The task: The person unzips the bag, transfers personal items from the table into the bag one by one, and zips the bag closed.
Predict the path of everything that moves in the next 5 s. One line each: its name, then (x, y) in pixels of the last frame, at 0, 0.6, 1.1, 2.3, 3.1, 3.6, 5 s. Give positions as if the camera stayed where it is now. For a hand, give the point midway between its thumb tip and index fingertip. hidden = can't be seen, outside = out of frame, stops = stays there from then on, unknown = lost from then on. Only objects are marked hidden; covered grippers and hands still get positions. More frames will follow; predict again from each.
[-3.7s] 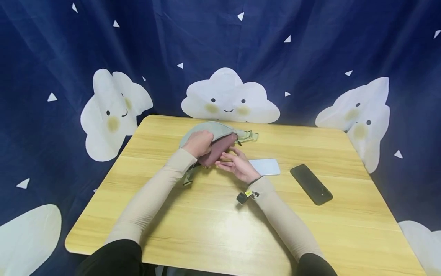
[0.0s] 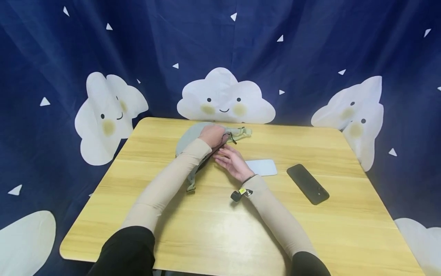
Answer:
left hand: (222, 137) (221, 138) (212, 145) (203, 153) (192, 159) (189, 157) (190, 156)
right hand: (222, 148) (218, 145) (219, 147) (208, 153) (244, 142) (279, 141) (306, 185)

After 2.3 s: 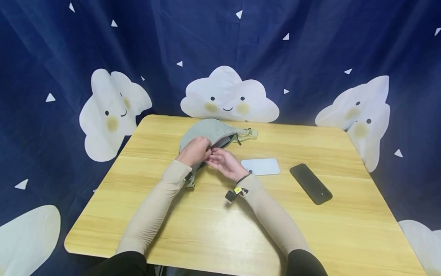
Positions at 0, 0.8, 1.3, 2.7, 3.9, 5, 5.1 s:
left hand: (206, 152) (196, 157) (192, 155) stops
right hand: (211, 151) (247, 141) (283, 140) (310, 185) (312, 191) (315, 195) (314, 194)

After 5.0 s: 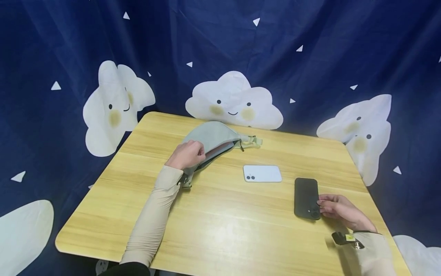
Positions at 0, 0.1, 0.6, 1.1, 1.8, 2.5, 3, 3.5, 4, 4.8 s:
black smartphone: (307, 199) (307, 199) (305, 197) (301, 190) (292, 178) (281, 160) (272, 148) (257, 145) (249, 146) (237, 158)
right hand: (316, 204) (316, 203) (317, 200) (314, 194) (304, 182) (292, 163) (281, 152) (267, 148) (258, 150) (244, 160)

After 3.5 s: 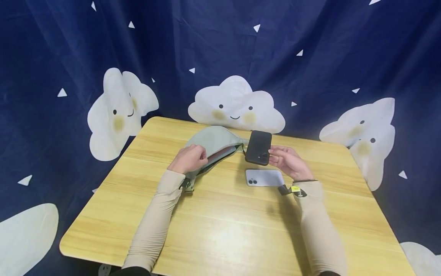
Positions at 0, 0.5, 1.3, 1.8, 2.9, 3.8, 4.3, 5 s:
black smartphone: (258, 148) (250, 150) (238, 161) (233, 162) (225, 157) (226, 157) (225, 155) (224, 153)
left hand: (201, 161) (202, 161) (205, 160) (207, 162) (209, 163) (214, 159) stops
right hand: (269, 151) (259, 153) (246, 163) (242, 165) (230, 159) (228, 160) (231, 156) (229, 155)

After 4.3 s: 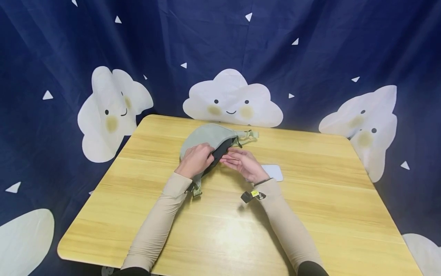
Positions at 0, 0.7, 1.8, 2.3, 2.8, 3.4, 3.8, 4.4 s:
right hand: (227, 153) (225, 152) (222, 150) (220, 149) (220, 148) (239, 141) (256, 144) (261, 155)

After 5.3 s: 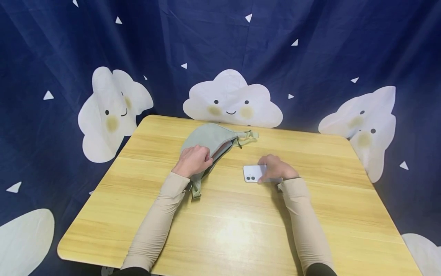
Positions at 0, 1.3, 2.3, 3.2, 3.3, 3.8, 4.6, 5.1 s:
pale blue smartphone: (262, 174) (267, 170) (269, 173) (267, 168) (267, 168) (261, 164) (248, 161) (238, 165)
right hand: (258, 175) (264, 173) (270, 168) (273, 162) (273, 162) (268, 161) (255, 158) (245, 161)

